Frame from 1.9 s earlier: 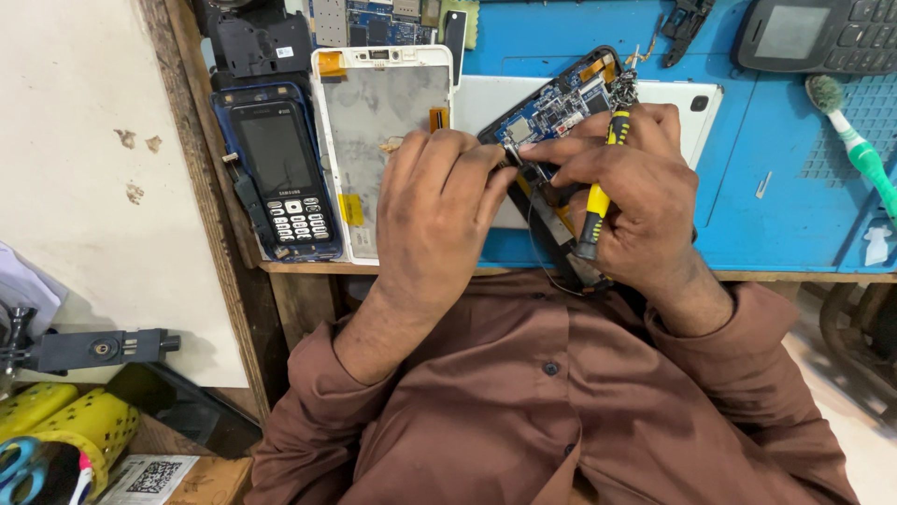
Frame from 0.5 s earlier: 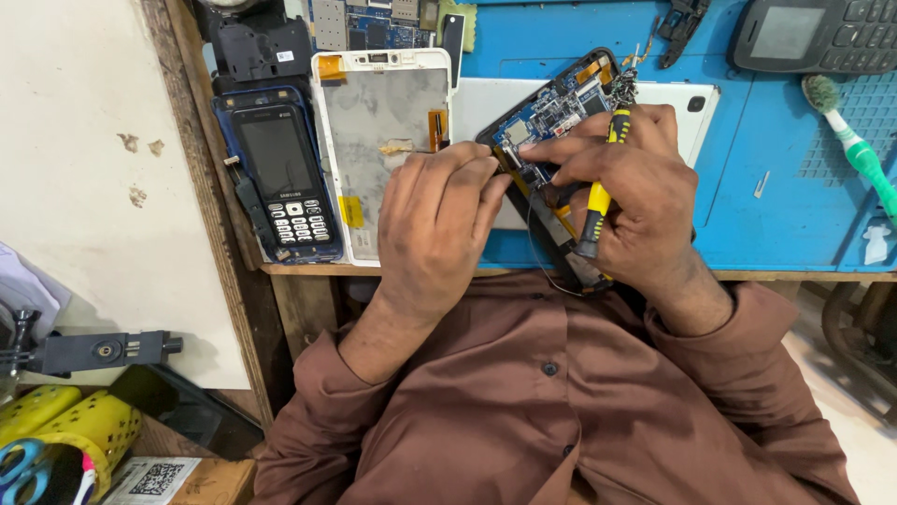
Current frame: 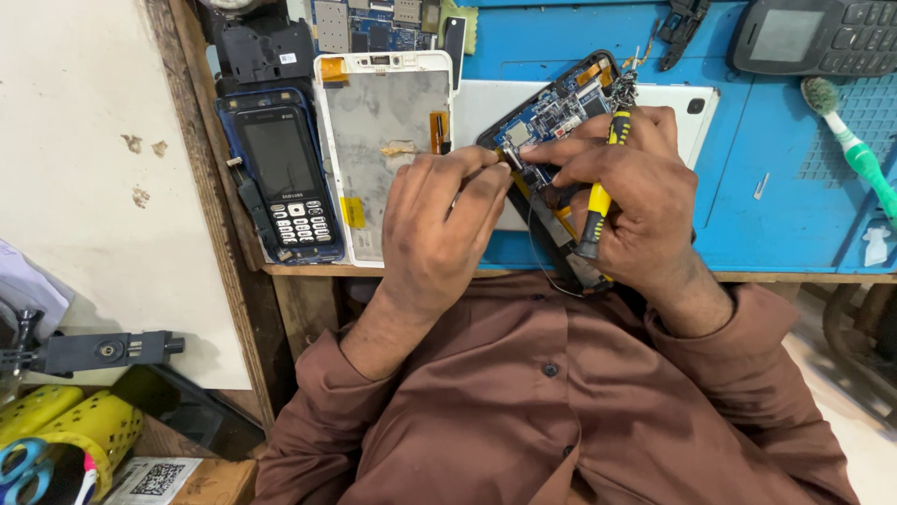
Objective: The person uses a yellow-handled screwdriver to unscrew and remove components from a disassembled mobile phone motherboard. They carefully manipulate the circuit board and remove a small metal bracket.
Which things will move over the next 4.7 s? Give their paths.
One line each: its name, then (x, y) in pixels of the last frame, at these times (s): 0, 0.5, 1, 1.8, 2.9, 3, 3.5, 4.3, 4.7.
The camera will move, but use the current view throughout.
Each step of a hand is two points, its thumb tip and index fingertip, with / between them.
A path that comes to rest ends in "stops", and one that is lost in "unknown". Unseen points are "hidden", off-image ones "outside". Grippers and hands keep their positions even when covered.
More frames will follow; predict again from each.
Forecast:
yellow and black screwdriver: (605, 175) (607, 176) (605, 177) (603, 177) (600, 180) (600, 179) (596, 180) (576, 192) (610, 182)
left hand: (504, 185)/(501, 167) (504, 185)/(502, 166) (504, 185)/(504, 165) (504, 185)/(503, 167) (505, 180)/(500, 165) (503, 181)/(500, 165) (508, 181)/(491, 193) (500, 176)/(492, 151) (494, 179)/(502, 158)
right hand: (578, 185)/(569, 183) (570, 183)/(569, 183) (568, 185)/(568, 185) (567, 185)/(564, 190) (565, 192)/(564, 190) (564, 193)/(563, 192) (563, 197)/(557, 194) (551, 196)/(547, 202) (566, 199)/(571, 195)

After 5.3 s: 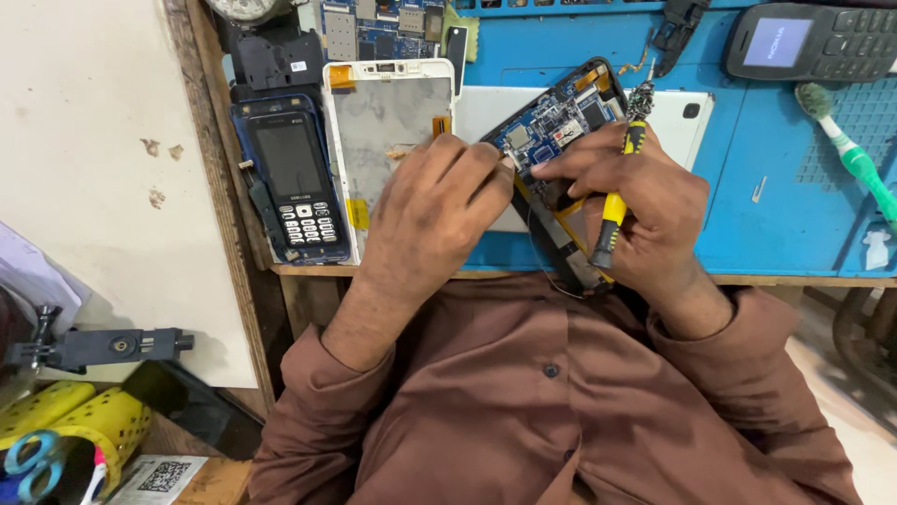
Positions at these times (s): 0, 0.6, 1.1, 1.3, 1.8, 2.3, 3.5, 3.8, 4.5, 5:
yellow and black screwdriver: (621, 180) (627, 178) (622, 176) (618, 178) (591, 163) (592, 155) (600, 185) (601, 187) (606, 194) (597, 181)
left hand: (493, 194)/(501, 172) (508, 198)/(494, 158) (501, 184)/(491, 163) (500, 183)/(488, 163) (496, 173)/(483, 150) (491, 166)/(475, 142) (501, 166)/(483, 148) (499, 164)/(482, 143) (498, 161)/(478, 146) (482, 166)/(477, 149)
right hand: (583, 183)/(583, 187) (589, 190)/(589, 189) (585, 189)/(586, 189) (584, 191)/(581, 189) (524, 172)/(546, 157) (519, 168)/(536, 151) (521, 194)/(548, 182) (526, 199)/(552, 182) (534, 203)/(554, 188) (531, 187)/(557, 172)

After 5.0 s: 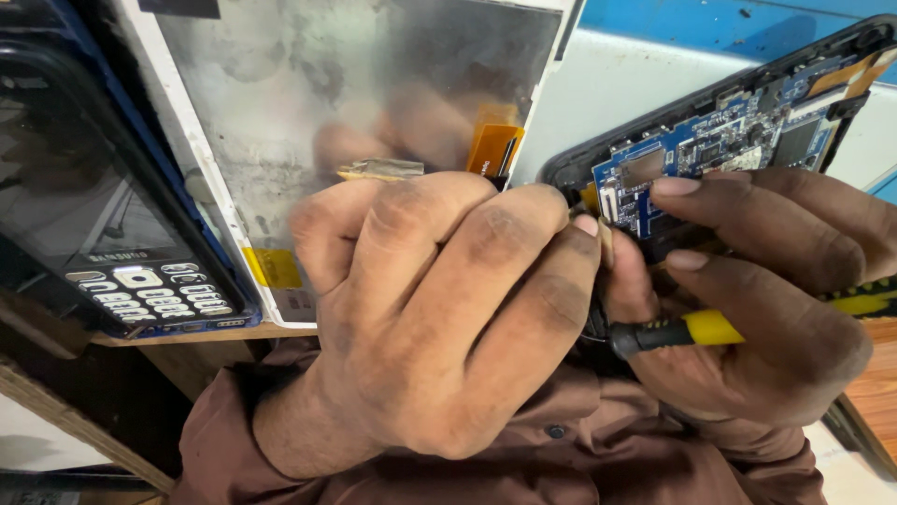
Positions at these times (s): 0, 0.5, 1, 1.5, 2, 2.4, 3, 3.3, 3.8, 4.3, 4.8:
yellow and black screwdriver: (792, 313) (762, 306) (757, 323) (754, 344) (746, 369) (753, 368) (757, 371) (767, 370) (763, 372) (775, 378) (758, 369)
left hand: (578, 251)/(578, 220) (576, 254)/(575, 227) (504, 277)/(542, 246) (511, 332)/(545, 296) (556, 355)/(595, 325) (564, 345)/(600, 309) (566, 335)/(599, 302) (565, 335)/(597, 302) (575, 343)/(610, 313) (514, 321)/(540, 286) (547, 319)/(581, 283)
right hand: (611, 235)/(703, 260) (622, 229)/(698, 236) (649, 241)/(710, 234) (686, 253)/(757, 281) (668, 256)/(747, 282) (661, 260)/(740, 281) (660, 267)/(754, 283) (662, 269)/(762, 281) (652, 272)/(757, 279) (652, 275)/(757, 277) (641, 281)/(749, 276)

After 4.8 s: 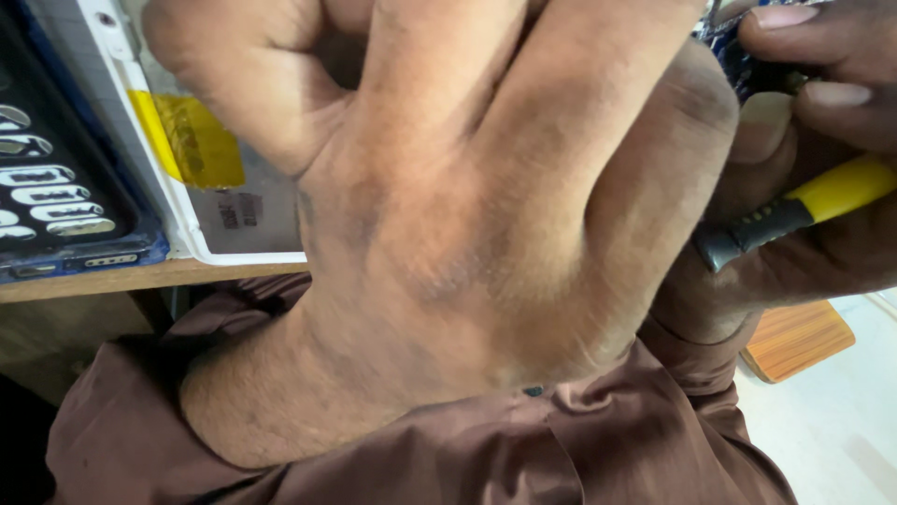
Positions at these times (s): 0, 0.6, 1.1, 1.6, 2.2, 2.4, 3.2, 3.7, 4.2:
yellow and black screwdriver: (835, 192) (825, 204) (835, 207) (826, 212) (834, 218) (830, 214) (871, 264) (777, 238) (736, 222)
left hand: (614, 101)/(662, 35) (577, 128)/(618, 63) (563, 138)/(602, 77) (569, 132)/(602, 75) (563, 135)/(599, 78) (568, 134)/(603, 76) (512, 117)/(544, 53) (537, 125)/(572, 60) (535, 110)/(561, 42)
right hand: (669, 140)/(825, 66) (661, 162)/(814, 81) (688, 177)/(842, 82) (657, 231)/(784, 111) (663, 231)/(801, 102) (673, 246)/(797, 110) (798, 292)/(734, 217) (811, 260)/(815, 194) (743, 232)/(761, 176)

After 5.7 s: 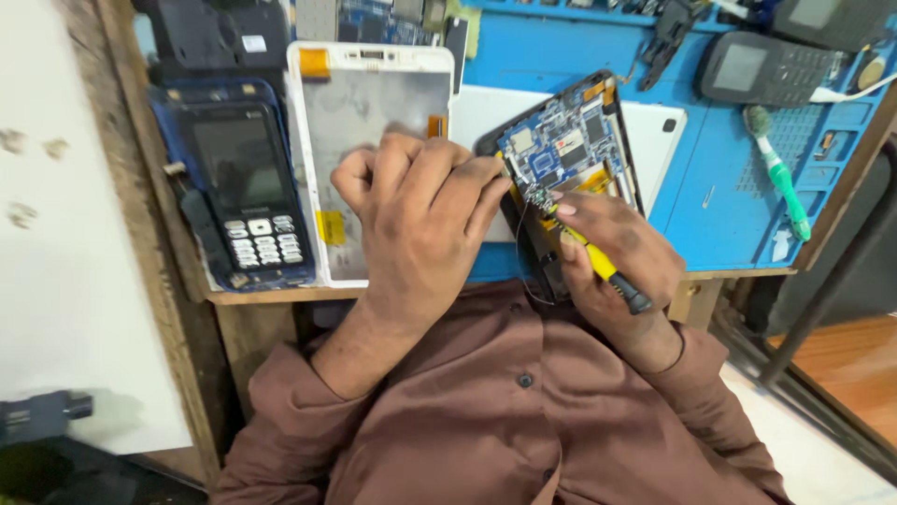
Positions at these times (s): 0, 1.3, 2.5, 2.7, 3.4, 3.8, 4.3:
yellow and black screwdriver: (582, 247) (584, 257) (576, 258) (573, 257) (590, 258) (604, 264) (604, 265)
left hand: (507, 184)/(493, 164) (511, 185)/(503, 177) (495, 191)/(509, 168) (498, 191)/(505, 173) (512, 200)/(518, 186) (519, 183)/(519, 175) (520, 166)/(506, 160)
right hand: (569, 223)/(569, 205) (564, 231)/(568, 212) (556, 230)/(559, 213) (555, 231)/(560, 211) (566, 235)/(575, 214) (579, 241)/(593, 223) (576, 246)/(596, 228)

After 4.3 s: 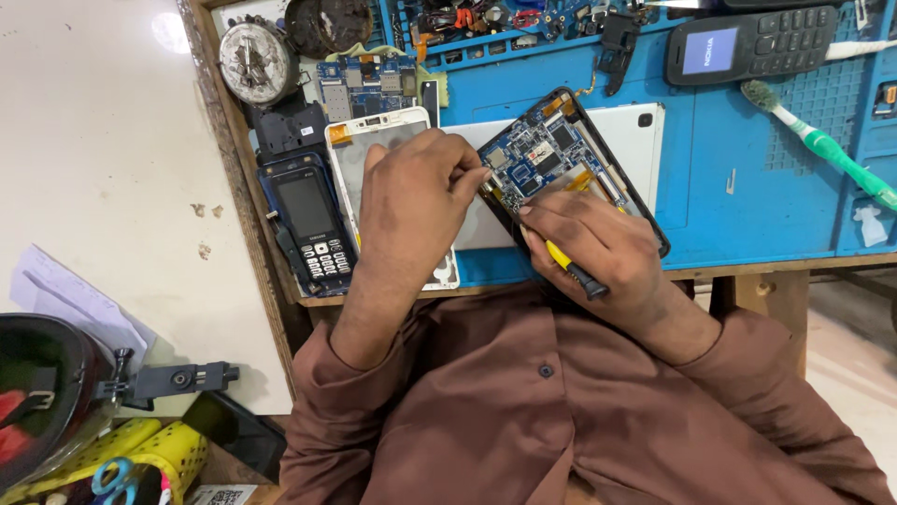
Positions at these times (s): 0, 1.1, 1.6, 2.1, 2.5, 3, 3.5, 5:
yellow and black screwdriver: (552, 247) (548, 246) (546, 245) (578, 239) (615, 197) (565, 191) (555, 193) (761, 168)
left hand: (486, 173)/(471, 170) (469, 166)/(466, 167) (467, 169)/(465, 169) (463, 181)/(454, 159) (479, 203)/(457, 174) (478, 197)/(464, 176) (476, 196)/(458, 177) (531, 175)/(543, 144)
right hand: (532, 233)/(530, 214) (527, 229)/(525, 212) (526, 228)/(523, 209) (557, 225)/(557, 200) (587, 199)/(575, 177) (540, 213)/(520, 187) (536, 216)/(514, 187) (727, 174)/(716, 163)

